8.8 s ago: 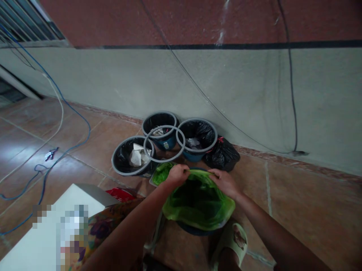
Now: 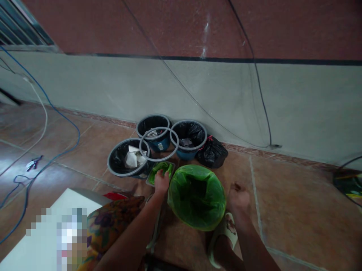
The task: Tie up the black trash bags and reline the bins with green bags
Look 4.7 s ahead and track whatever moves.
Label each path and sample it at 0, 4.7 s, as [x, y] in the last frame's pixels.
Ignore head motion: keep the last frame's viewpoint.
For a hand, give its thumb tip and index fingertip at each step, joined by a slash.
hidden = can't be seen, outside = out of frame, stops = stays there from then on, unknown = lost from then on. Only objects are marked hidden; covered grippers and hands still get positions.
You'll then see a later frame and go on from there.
grey bin rim ring: [159, 144] [199, 196]
left hand: [167, 172]/[167, 170] [175, 189]/[174, 187]
right hand: [232, 184]/[231, 183] [223, 199]/[223, 201]

